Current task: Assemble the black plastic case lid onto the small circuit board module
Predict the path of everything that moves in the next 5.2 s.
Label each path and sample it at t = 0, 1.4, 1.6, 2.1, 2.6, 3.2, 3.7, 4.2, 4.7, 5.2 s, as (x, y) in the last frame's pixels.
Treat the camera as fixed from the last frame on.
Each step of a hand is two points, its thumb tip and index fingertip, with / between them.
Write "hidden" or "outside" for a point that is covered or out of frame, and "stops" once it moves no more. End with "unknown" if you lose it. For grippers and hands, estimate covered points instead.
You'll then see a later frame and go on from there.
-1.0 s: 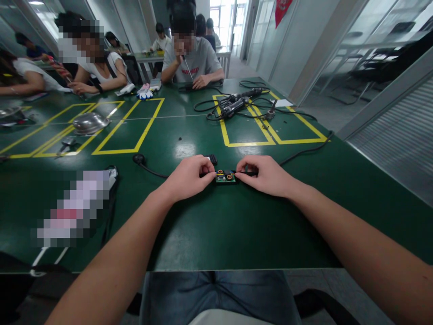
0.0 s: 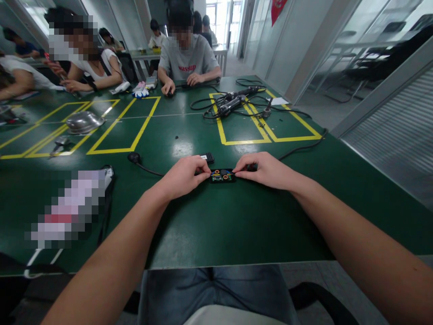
black plastic case lid with white label: (206, 158) (203, 159) (203, 160) (219, 166) (221, 173) (222, 172) (222, 172) (223, 171) (223, 171) (221, 168)
left hand: (208, 175)/(208, 179) (199, 163)/(204, 155) (200, 166)/(204, 157) (215, 173)/(221, 162) (215, 178)/(223, 170) (216, 180)/(224, 171) (217, 178)/(226, 172) (217, 178)/(227, 173) (216, 179)/(225, 170) (218, 177)/(224, 165)
right hand: (234, 176)/(232, 178) (236, 176)/(235, 177) (236, 175)/(234, 176) (235, 175)/(233, 172) (235, 180)/(229, 171) (229, 181)/(226, 171) (229, 181)/(228, 173) (228, 181)/(229, 173) (228, 181)/(227, 172) (226, 176)/(217, 166)

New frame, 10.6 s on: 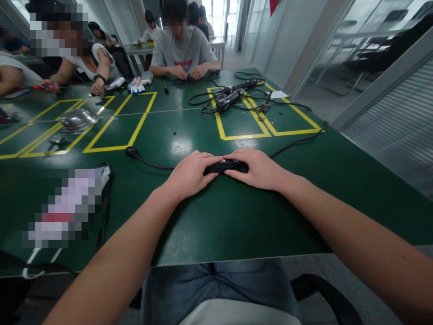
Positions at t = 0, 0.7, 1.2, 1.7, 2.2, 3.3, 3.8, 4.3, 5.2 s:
black plastic case lid with white label: (223, 163) (223, 163) (223, 164) (223, 167) (224, 167) (209, 153) (206, 156) stops
left hand: (216, 173)/(224, 159) (218, 173)/(225, 160) (217, 173)/(225, 160) (220, 175)/(225, 165) (219, 175)/(225, 167) (208, 159)/(210, 149) (202, 160)/(203, 159) (205, 172)/(203, 174) (201, 171)/(203, 173)
right hand: (223, 172)/(219, 161) (224, 171)/(217, 160) (223, 172)/(217, 161) (225, 177)/(220, 164) (225, 176)/(223, 166) (227, 177)/(223, 157) (232, 171)/(233, 170) (231, 170)/(231, 171) (235, 169)/(233, 171)

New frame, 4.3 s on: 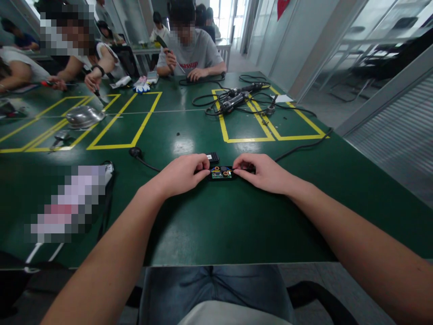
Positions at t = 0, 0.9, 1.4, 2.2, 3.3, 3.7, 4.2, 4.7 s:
black plastic case lid with white label: (212, 157) (212, 157) (212, 157) (207, 159) (222, 171) stops
left hand: (207, 174)/(205, 176) (203, 173)/(205, 175) (203, 173)/(203, 177) (204, 163)/(206, 152) (217, 178)/(224, 167) stops

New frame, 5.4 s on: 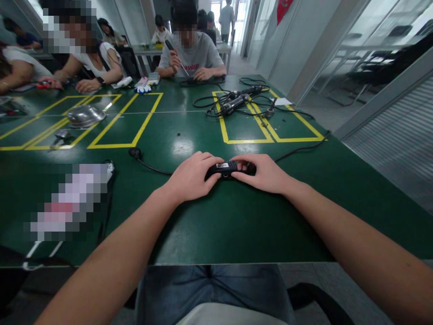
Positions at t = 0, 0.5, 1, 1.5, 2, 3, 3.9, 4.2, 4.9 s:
black plastic case lid with white label: (224, 166) (206, 157) (212, 157) stops
left hand: (218, 174)/(223, 165) (199, 163)/(204, 155) (210, 169)/(211, 169) (210, 175)/(210, 176) (209, 172)/(210, 175) (205, 171)/(211, 172) (204, 173)/(209, 174) stops
right hand: (230, 175)/(227, 166) (233, 172)/(232, 169) (235, 174)/(235, 175) (235, 173)/(234, 175) (236, 171)/(234, 172) (239, 169)/(236, 171) (240, 171)/(237, 173) stops

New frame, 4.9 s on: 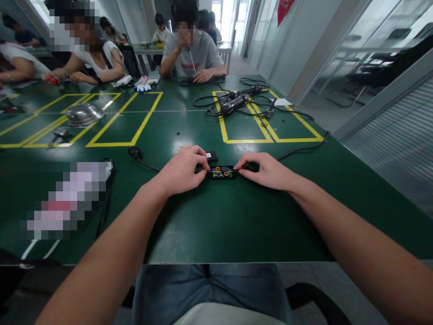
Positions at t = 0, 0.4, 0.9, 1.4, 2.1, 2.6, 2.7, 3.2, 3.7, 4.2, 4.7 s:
black plastic case lid with white label: (210, 156) (205, 157) (223, 168) (224, 169) (224, 169) (223, 168) (222, 164) (208, 159) (210, 158) (213, 158) (213, 158)
left hand: (203, 171)/(207, 174) (201, 162)/(203, 152) (217, 173)/(223, 164) (216, 176)/(223, 166) (216, 176)/(225, 169) (218, 173)/(224, 165) (217, 168)/(221, 161) (203, 163)/(201, 161) (206, 165)/(208, 163) (209, 173)/(209, 174) (210, 173)/(210, 174)
right hand: (237, 171)/(234, 174) (238, 175)/(231, 165) (235, 178)/(227, 161) (230, 177)/(228, 169) (230, 179)/(227, 169) (229, 180)/(230, 170) (229, 180)/(230, 171) (231, 175)/(234, 171) (234, 173)/(237, 173) (233, 173)/(231, 174) (232, 173)/(232, 173)

